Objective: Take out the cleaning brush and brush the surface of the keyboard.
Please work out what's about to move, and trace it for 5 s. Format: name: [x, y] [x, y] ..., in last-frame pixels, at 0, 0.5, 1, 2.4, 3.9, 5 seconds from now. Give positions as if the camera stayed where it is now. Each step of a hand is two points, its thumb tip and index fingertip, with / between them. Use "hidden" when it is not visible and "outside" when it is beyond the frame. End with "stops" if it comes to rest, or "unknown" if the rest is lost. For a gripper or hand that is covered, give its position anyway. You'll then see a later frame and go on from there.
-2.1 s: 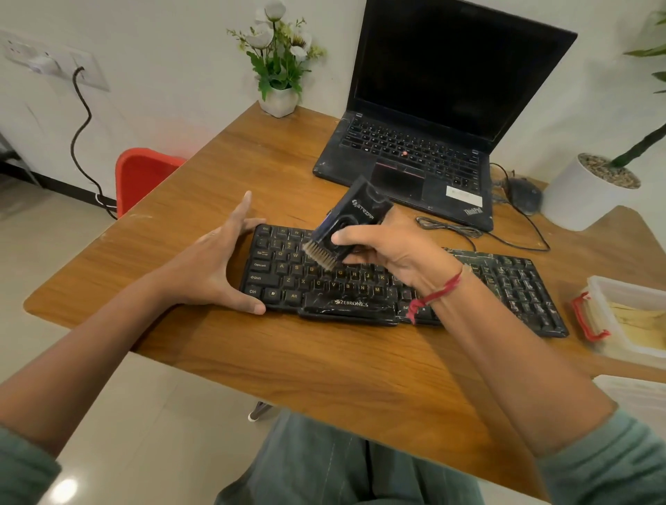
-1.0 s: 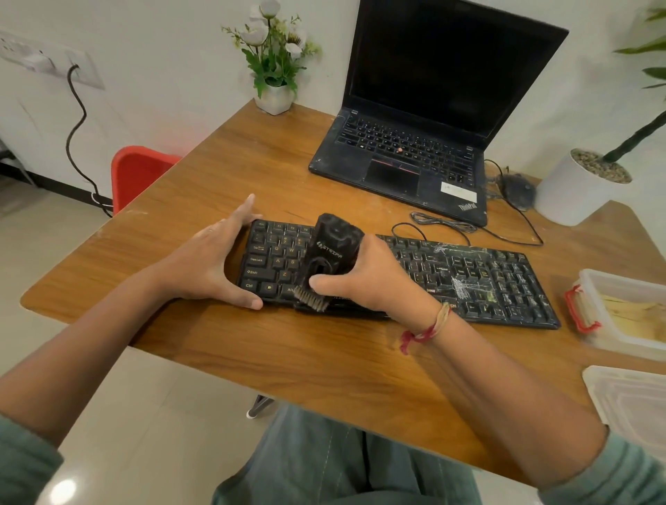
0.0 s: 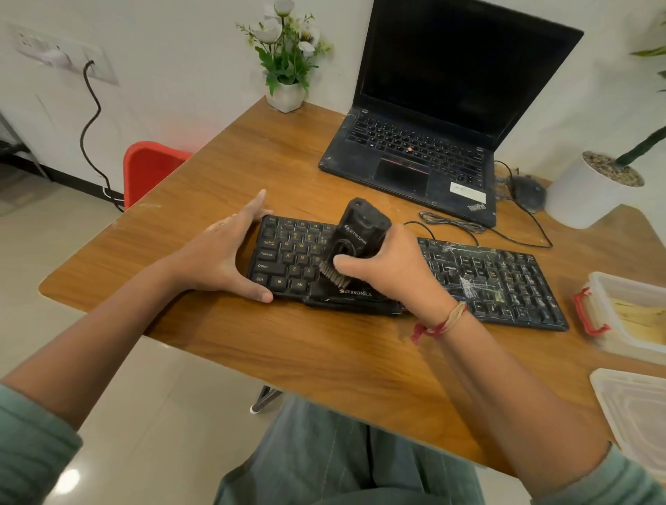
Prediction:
black cleaning brush: [355, 239] [338, 250] [350, 222] [358, 211] stops
left hand: [276, 297]/[268, 190] [276, 298]/[269, 189] [276, 299]/[268, 189] [277, 296]/[268, 187] [299, 211]/[305, 213] [306, 211]/[295, 218]
right hand: [332, 260]/[348, 256] [319, 272]/[331, 257] [331, 242]/[347, 231] [341, 233]/[350, 215] [348, 226]/[356, 213] [343, 230]/[352, 215]

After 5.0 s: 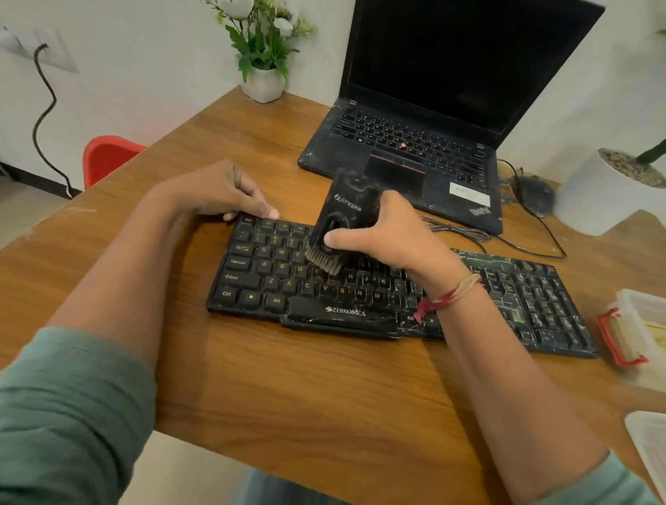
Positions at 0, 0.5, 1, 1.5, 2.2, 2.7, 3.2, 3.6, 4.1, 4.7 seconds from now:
black cleaning brush: [344, 220] [357, 200] [356, 202] [344, 195] [348, 241] [337, 274] [367, 270] [363, 277] [326, 314] [350, 321]
left hand: [279, 217]/[266, 224] [286, 217]/[262, 224] [285, 218]/[262, 223] [284, 216]/[260, 222] [284, 216]/[262, 223] [293, 217]/[256, 220] [292, 221]/[255, 219] [290, 217]/[255, 214] [290, 219]/[255, 219] [291, 219]/[258, 219]
right hand: [323, 241]/[334, 222] [335, 222]/[352, 208] [333, 219]/[349, 208] [324, 206]/[337, 197] [322, 266]/[333, 244] [305, 304]/[330, 284] [336, 299]/[365, 285] [331, 311]/[357, 297] [306, 332]/[295, 306] [330, 340]/[316, 308]

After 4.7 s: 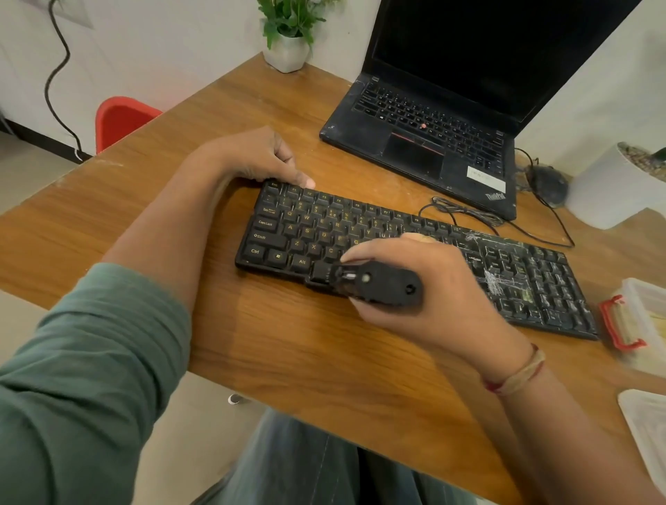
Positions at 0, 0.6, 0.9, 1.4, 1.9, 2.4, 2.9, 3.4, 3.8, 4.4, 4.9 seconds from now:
black cleaning brush: [375, 282] [380, 239] [377, 233] [399, 194] [367, 219] [339, 234] [358, 204] [393, 206] [401, 202] [402, 198] [412, 189]
right hand: [353, 299]/[343, 267] [354, 267]/[364, 240] [354, 260]/[364, 239] [372, 217]/[391, 204] [346, 245]/[345, 219] [321, 264]/[345, 247] [339, 232]/[367, 221] [368, 233]/[375, 213] [381, 224]/[387, 211] [382, 216]/[391, 203] [390, 207]/[413, 202]

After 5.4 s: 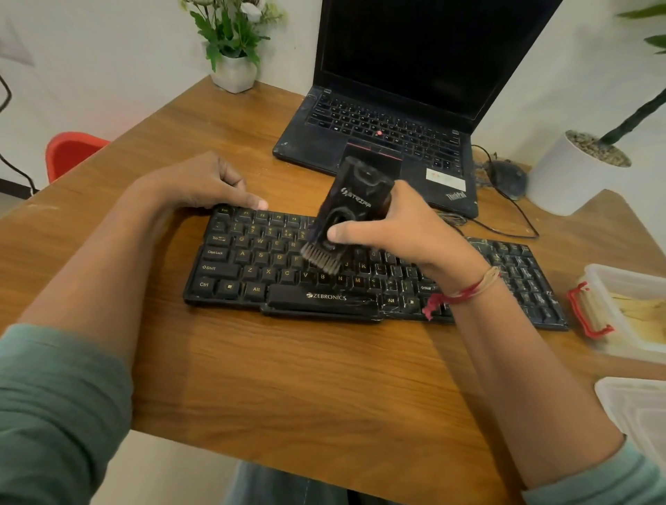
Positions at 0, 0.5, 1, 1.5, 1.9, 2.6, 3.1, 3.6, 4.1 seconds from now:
black cleaning brush: [349, 212] [352, 209] [375, 195] [349, 213] [343, 208] [339, 188] [364, 190] [378, 245] [393, 238]
right hand: [327, 235]/[336, 219] [330, 230]/[349, 220] [354, 211]/[372, 204] [325, 233]/[336, 219] [321, 228]/[337, 214] [319, 201]/[335, 189] [344, 210]/[353, 194] [356, 269]/[365, 249] [365, 257]/[395, 250]

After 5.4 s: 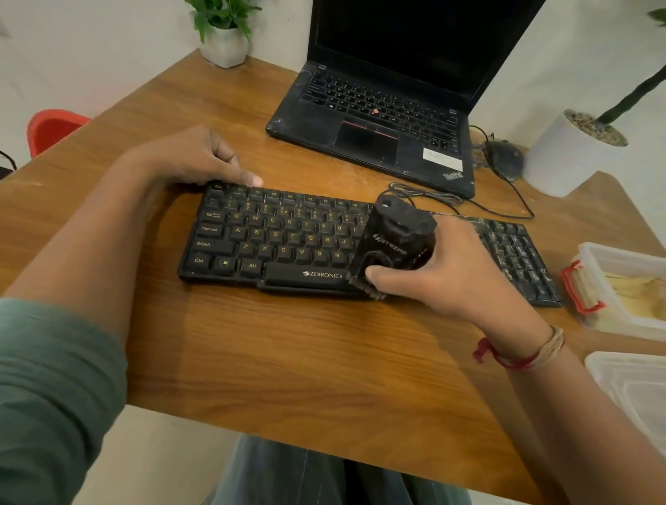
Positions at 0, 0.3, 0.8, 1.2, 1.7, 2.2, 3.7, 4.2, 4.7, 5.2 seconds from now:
black cleaning brush: [391, 245] [395, 244] [396, 240] [372, 252] [380, 218] [405, 188] [385, 181] [370, 187] [390, 165] [340, 164]
right hand: [364, 270]/[388, 255] [370, 270]/[395, 257] [370, 272]/[399, 255] [350, 278]/[366, 258] [356, 244]/[371, 225] [380, 209]/[398, 200] [366, 200]/[379, 186] [347, 210]/[356, 195] [369, 181]/[388, 174] [321, 182]/[333, 168]

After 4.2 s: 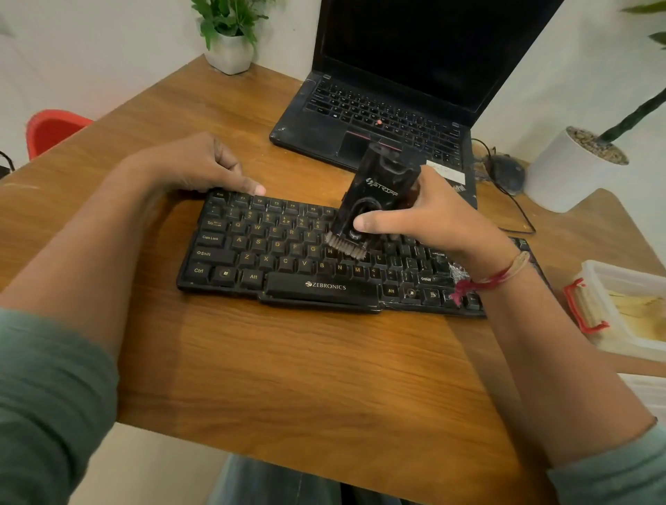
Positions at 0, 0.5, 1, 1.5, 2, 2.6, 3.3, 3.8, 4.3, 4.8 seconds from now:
black cleaning brush: [374, 200] [394, 177] [344, 175] [374, 168] [412, 187] [440, 192] [444, 214] [427, 228] [419, 253] [434, 306]
left hand: [271, 197]/[230, 195] [265, 194]/[229, 195] [264, 192]/[226, 192] [264, 196]/[226, 196] [266, 195]/[228, 197] [268, 191]/[230, 198] [272, 194]/[235, 200] [272, 193]/[235, 200] [274, 194]/[230, 199] [324, 189]/[315, 164]
right hand: [350, 223]/[359, 207] [373, 193]/[392, 187] [324, 193]/[336, 179] [356, 178]/[372, 169] [387, 203]/[399, 189] [414, 206]/[428, 195] [418, 228]/[433, 221] [398, 245]/[410, 228] [396, 280]/[415, 266] [401, 312]/[400, 275]

